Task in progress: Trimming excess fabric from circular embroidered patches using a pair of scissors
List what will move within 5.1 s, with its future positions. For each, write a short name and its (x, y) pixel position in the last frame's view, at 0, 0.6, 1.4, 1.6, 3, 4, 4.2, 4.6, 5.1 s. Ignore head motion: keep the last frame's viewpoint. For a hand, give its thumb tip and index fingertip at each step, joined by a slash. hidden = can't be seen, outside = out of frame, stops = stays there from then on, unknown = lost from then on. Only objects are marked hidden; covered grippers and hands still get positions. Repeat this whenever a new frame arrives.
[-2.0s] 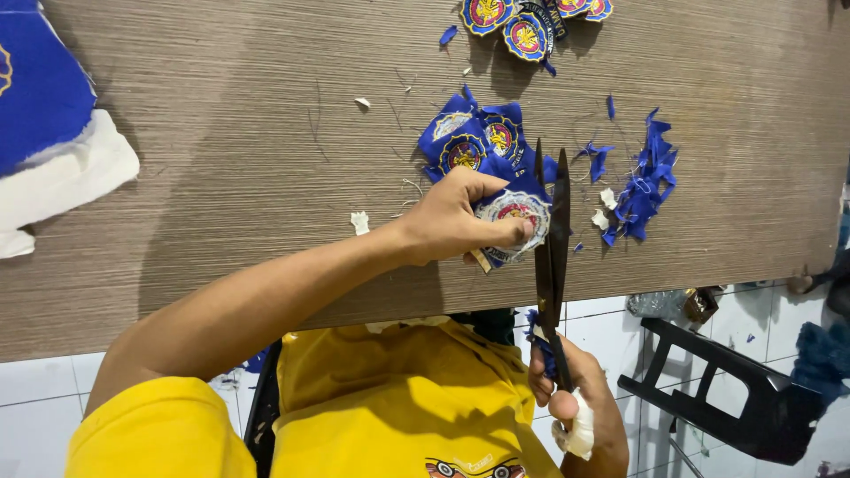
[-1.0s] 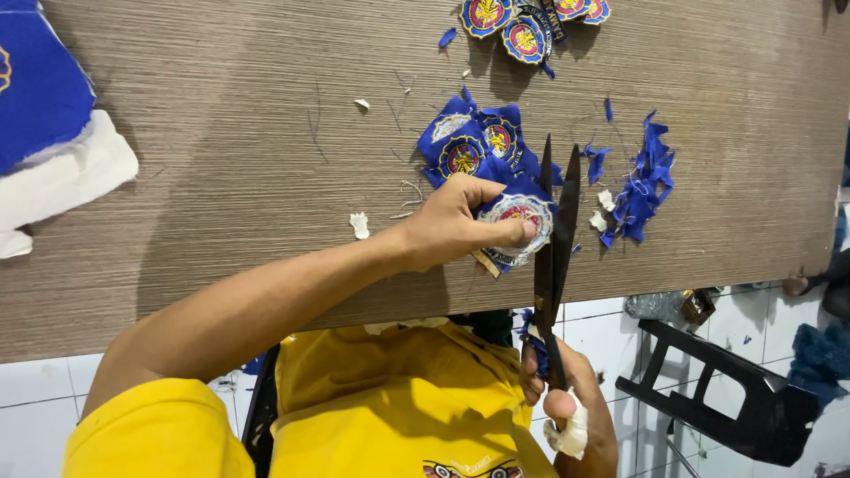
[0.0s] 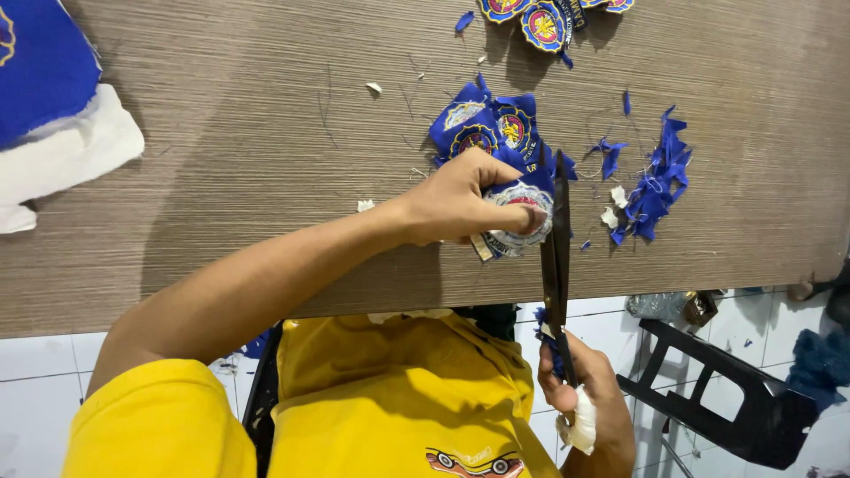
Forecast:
large black scissors: (556, 285) (555, 275) (557, 278) (555, 280) (553, 276) (548, 268) (561, 263) (567, 267) (556, 287)
round embroidered patch with white backing: (518, 216) (524, 221) (527, 224) (524, 224) (517, 227) (518, 231) (523, 223) (528, 170) (516, 144)
left hand: (531, 219)/(505, 226) (545, 215)/(515, 232) (546, 220)/(534, 235) (544, 221)/(531, 234) (541, 221)/(516, 239) (543, 226)/(537, 237) (543, 223)/(538, 220) (534, 190)/(529, 138) (529, 150)/(514, 144)
right hand: (542, 372)/(544, 373) (550, 347)/(533, 359) (548, 346)/(534, 363) (544, 345)/(533, 365) (543, 342)/(531, 355) (535, 361)/(525, 350) (546, 357)/(532, 330) (541, 352)/(534, 343) (575, 393)/(522, 356)

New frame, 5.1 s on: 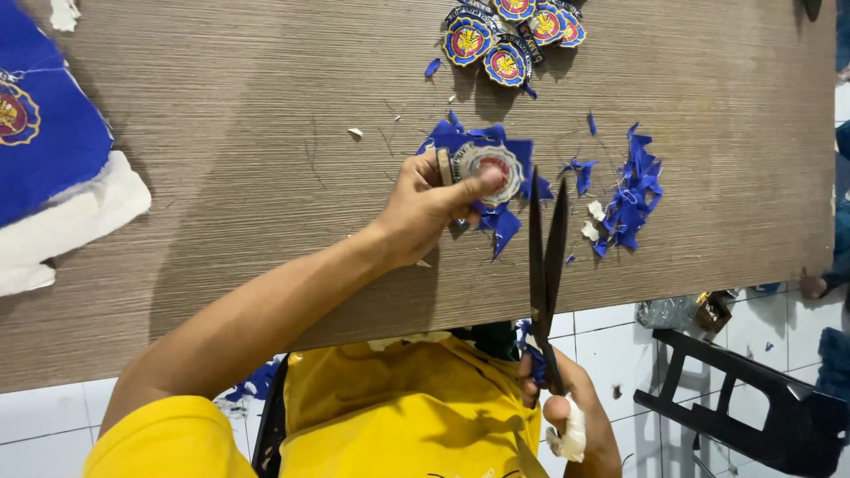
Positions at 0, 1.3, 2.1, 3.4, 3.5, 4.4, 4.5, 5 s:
large black scissors: (545, 303) (538, 291) (540, 284) (541, 296) (540, 298) (534, 289) stops
round embroidered patch with white backing: (486, 174) (490, 199) (501, 227) (499, 228) (496, 229) (494, 231) (496, 231) (504, 238)
left hand: (497, 179)/(485, 174) (509, 215)/(492, 194) (519, 237)/(510, 224) (514, 246)/(501, 243) (514, 248)/(501, 245) (513, 238)/(504, 239) (514, 238)/(504, 240) (518, 244)/(518, 245)
right hand: (569, 406)/(520, 374) (548, 386)/(537, 375) (538, 340)/(526, 360) (557, 399)/(529, 377) (559, 396)/(532, 382) (544, 391)/(523, 370) (542, 385)/(519, 370) (535, 391)/(516, 367)

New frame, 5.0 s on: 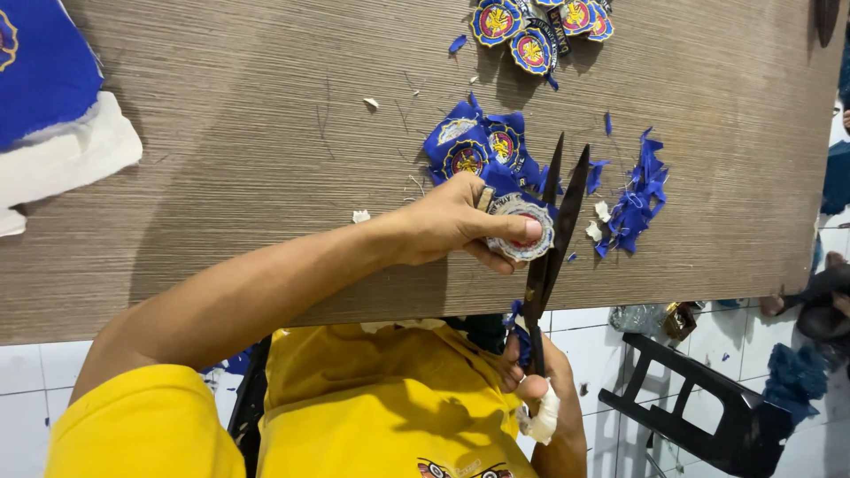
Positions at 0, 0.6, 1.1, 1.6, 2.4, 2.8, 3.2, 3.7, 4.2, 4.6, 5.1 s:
large black scissors: (541, 281) (540, 292) (539, 293) (537, 297) (535, 298) (533, 300) (535, 301) (536, 298) (537, 288) stops
round embroidered patch with white backing: (519, 227) (510, 225) (512, 231) (503, 231) (499, 235) (501, 237) (501, 240) (501, 239) (512, 241) (514, 240) (512, 248)
left hand: (535, 234)/(532, 235) (527, 240)/(505, 238) (532, 246)/(515, 248) (520, 250)/(498, 244) (512, 256)/(498, 248) (514, 260)/(501, 253) (514, 261)/(502, 257) (520, 253)/(502, 252) (531, 238)/(505, 253) (528, 236)/(515, 249) (530, 248)/(511, 262)
right hand: (535, 383)/(512, 358) (534, 355)/(522, 372) (532, 344)/(517, 369) (531, 355)/(521, 374) (535, 373)/(520, 375) (531, 360)/(519, 376) (529, 355)/(523, 380) (532, 345)/(520, 372) (528, 353)/(515, 367) stops

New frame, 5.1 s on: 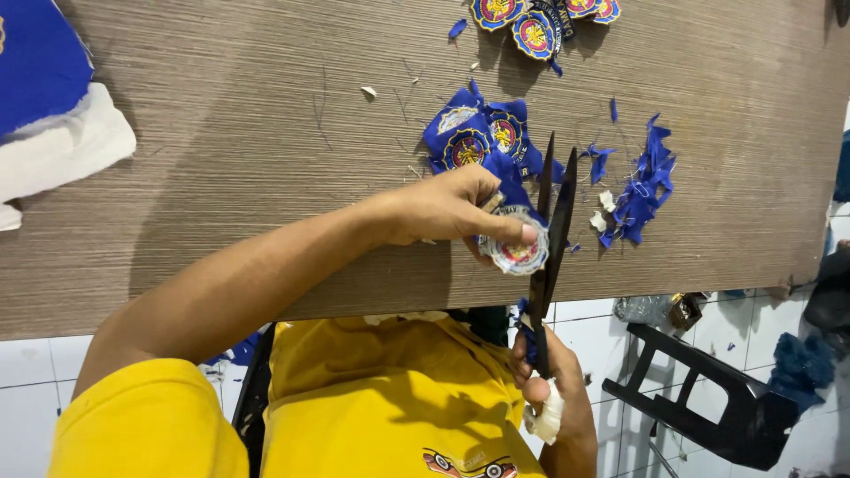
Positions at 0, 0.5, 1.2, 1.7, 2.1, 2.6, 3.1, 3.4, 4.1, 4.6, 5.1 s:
large black scissors: (543, 281) (551, 274) (546, 300) (547, 289) (548, 283) (543, 285) (543, 285) (545, 283) (548, 286) stops
round embroidered patch with white backing: (515, 239) (522, 228) (533, 137) (540, 181) (530, 191) (524, 197) (525, 197) (525, 197) (528, 220) stops
left hand: (534, 240)/(514, 254) (530, 239)/(521, 233) (527, 168)/(521, 149) (533, 205)/(531, 196) (537, 219)/(529, 220) (536, 223)/(525, 228) (535, 223)/(527, 228) (535, 222)/(531, 225) (540, 239)/(531, 246) (540, 238)/(533, 244) (540, 239)/(541, 243)
right hand: (532, 339)/(517, 357) (541, 367)/(525, 356) (555, 396)/(520, 367) (540, 349)/(526, 357) (563, 383)/(528, 364) (529, 353)/(522, 356) (535, 346)/(523, 358) (533, 350)/(525, 363) (567, 394)/(516, 362) (562, 392)/(523, 364) (567, 386)/(523, 361)

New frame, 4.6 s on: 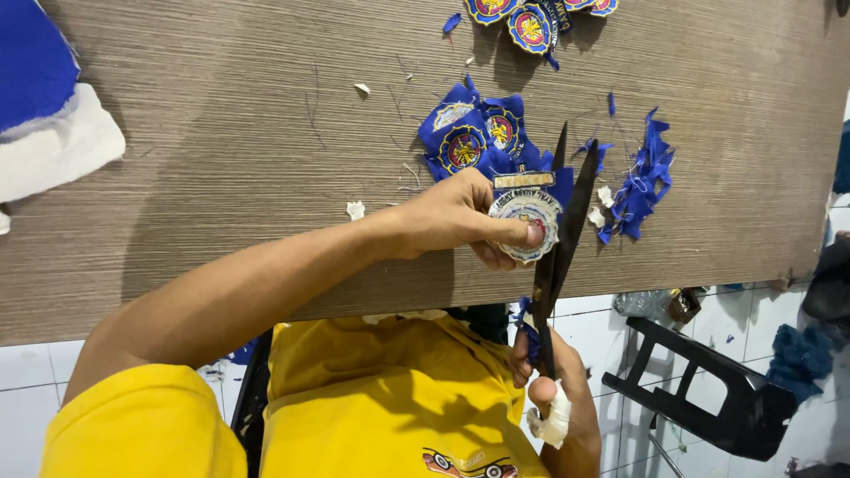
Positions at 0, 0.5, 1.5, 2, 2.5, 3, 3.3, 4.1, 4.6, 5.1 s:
round embroidered patch with white backing: (525, 219) (528, 220) (519, 221) (528, 227) (525, 227) (522, 229) (526, 240) (552, 256) (560, 253) (560, 264)
left hand: (537, 237)/(530, 243) (537, 238)/(539, 242) (525, 244)/(524, 250) (539, 236)/(544, 227) (539, 238)/(542, 227) (540, 212)/(532, 211) (536, 213)/(537, 193) (539, 238)/(509, 224) (538, 243)/(507, 229) (536, 249)/(516, 244)
right hand: (560, 392)/(522, 363) (565, 386)/(521, 360) (559, 400)/(535, 372) (551, 399)/(519, 366) (549, 387)/(523, 365) (533, 373)/(526, 366) (547, 385)/(521, 360) (558, 400)/(509, 360) (541, 385)/(505, 358) (561, 386)/(510, 359)

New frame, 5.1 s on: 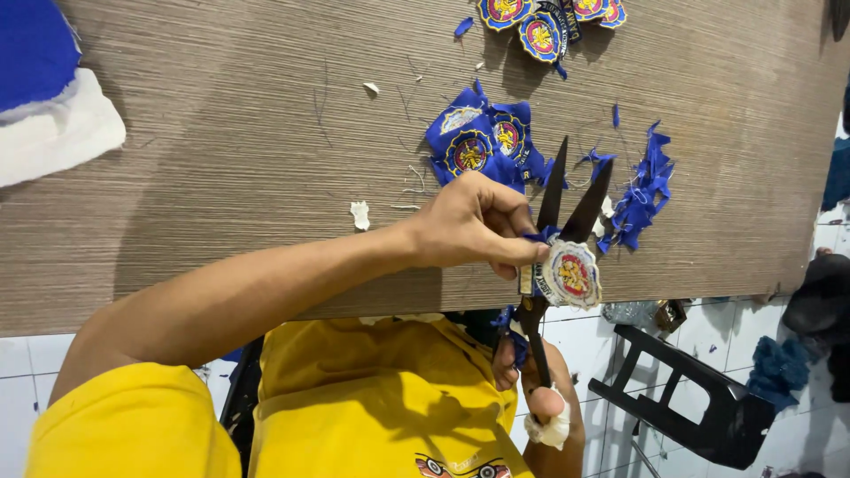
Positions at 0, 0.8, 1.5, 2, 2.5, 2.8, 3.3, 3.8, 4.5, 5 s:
large black scissors: (539, 288) (538, 277) (543, 288) (543, 287) (549, 289) (548, 289) (550, 290) (700, 222) (738, 208) (723, 257)
left hand: (543, 256)/(523, 250) (550, 256)/(525, 257) (548, 245)/(521, 250) (543, 246)/(526, 251) (542, 249)/(540, 248) (544, 250)/(536, 249) (541, 251)/(540, 250) (536, 244)/(542, 235) (533, 224)/(542, 223) (565, 297)/(555, 277)
right hand: (560, 393)/(508, 364) (517, 380)/(496, 352) (546, 402)/(497, 356) (542, 396)/(508, 362) (552, 400)/(514, 363) (547, 397)/(517, 364) (555, 398)/(519, 363) (591, 305)/(586, 285) (574, 275)/(594, 279) (584, 290)/(582, 300)

